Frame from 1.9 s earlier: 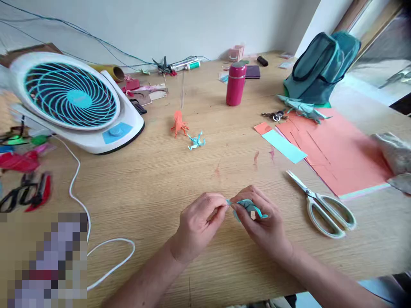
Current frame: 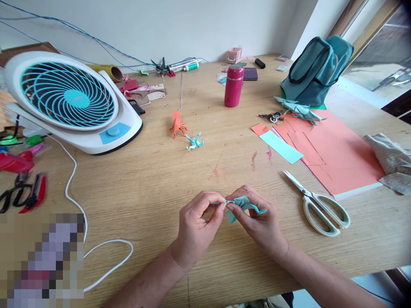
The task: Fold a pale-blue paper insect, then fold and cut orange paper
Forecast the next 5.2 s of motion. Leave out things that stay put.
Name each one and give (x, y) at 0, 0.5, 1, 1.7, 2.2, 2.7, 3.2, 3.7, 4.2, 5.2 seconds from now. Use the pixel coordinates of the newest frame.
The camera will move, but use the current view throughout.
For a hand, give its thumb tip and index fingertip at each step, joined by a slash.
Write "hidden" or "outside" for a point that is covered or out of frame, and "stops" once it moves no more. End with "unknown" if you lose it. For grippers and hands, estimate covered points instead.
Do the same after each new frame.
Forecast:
left hand: (221, 205)/(226, 206) (222, 204)/(227, 206) (223, 203)/(226, 201) (218, 212)/(222, 219) (220, 206)/(224, 214) (220, 207)/(226, 207) (222, 207)/(226, 212) (221, 209)/(226, 203) (222, 205)/(226, 209) (222, 206)/(226, 210)
right hand: (228, 206)/(226, 207) (229, 205)/(226, 204) (232, 205)/(228, 205) (229, 210)/(223, 212) (230, 206)/(229, 210) (230, 200)/(230, 204) (228, 204)/(230, 206) (233, 199)/(234, 203) stops

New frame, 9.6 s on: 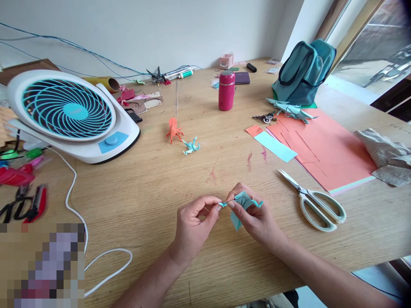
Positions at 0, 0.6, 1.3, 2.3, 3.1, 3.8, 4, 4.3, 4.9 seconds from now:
left hand: (219, 206)/(223, 206) (220, 210)/(223, 209) (222, 210)/(221, 213) (223, 210)/(223, 210) (223, 210)/(221, 213) (219, 210)/(222, 216) (219, 210)/(223, 215) (220, 211)/(223, 213) (222, 206)/(222, 207)

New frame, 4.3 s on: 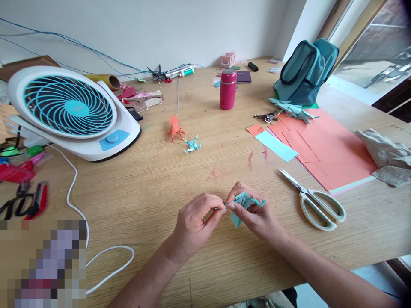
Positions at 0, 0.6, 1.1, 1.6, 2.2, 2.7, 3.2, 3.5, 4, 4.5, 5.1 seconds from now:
pale-blue origami insect: (242, 202) (243, 201) (242, 202) (243, 203) (243, 203) (243, 203) (241, 204) (241, 203) (240, 202) (238, 201) (233, 198)
left hand: (221, 209)/(224, 212) (223, 205)/(223, 206) (218, 206)/(224, 209) (219, 207)/(224, 208) (222, 210)/(223, 211) (225, 209)/(224, 211) (219, 212)/(222, 215) (223, 208)/(223, 211) (221, 209)/(220, 215) (221, 206)/(220, 208) (217, 204)/(214, 208)
right hand: (227, 207)/(227, 209) (229, 204)/(229, 206) (228, 206)/(227, 209) (227, 206)/(227, 206) (227, 207)/(226, 207) (228, 208)/(227, 210) (227, 208)/(226, 212) (227, 206)/(226, 208) (227, 207)/(226, 211) (226, 204)/(225, 206) (227, 201)/(220, 199)

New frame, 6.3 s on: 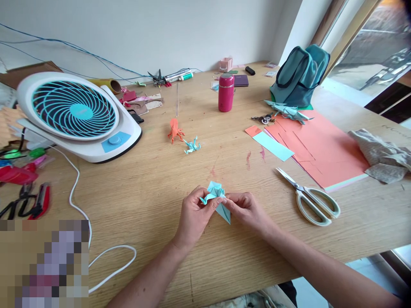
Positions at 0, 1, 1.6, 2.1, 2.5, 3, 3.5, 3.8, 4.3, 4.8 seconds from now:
pale-blue origami insect: (217, 197) (222, 211) (220, 210) (219, 208) (221, 214) (231, 251) (224, 219) (222, 207) stops
left hand: (222, 196)/(215, 206) (223, 210)/(216, 217) (214, 226)/(225, 221) (212, 227)/(223, 222) (217, 255)/(224, 234) (232, 290)/(237, 282) (226, 251)/(230, 243) (222, 228)/(225, 229) (222, 226)/(225, 228) (222, 224)/(223, 228)
right hand: (220, 201)/(225, 217) (240, 222)/(223, 218) (236, 229)/(219, 218) (232, 231)/(225, 225) (238, 248)/(227, 235) (250, 294)/(243, 286) (236, 248)/(233, 249) (232, 228)/(229, 230) (230, 226)/(229, 229) (230, 224)/(229, 227)

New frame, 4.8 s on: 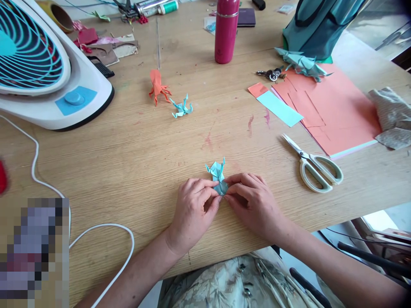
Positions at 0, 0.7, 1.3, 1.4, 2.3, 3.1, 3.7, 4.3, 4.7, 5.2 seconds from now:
left hand: (218, 195)/(219, 199) (220, 194)/(223, 195) (209, 208)/(222, 199) (208, 208)/(222, 199) (208, 213)/(223, 201) (214, 218)/(222, 195) (223, 246)/(223, 196) (229, 241)/(222, 195) (222, 226)/(224, 197) (202, 184)/(208, 186)
right hand: (227, 195)/(226, 198) (229, 195)/(224, 198) (233, 198)/(218, 192) (233, 199)/(218, 191) (242, 210)/(223, 198) (238, 211)/(224, 197) (236, 217)/(222, 201) (236, 213)/(223, 199) (222, 186)/(226, 184) (226, 181)/(222, 185)

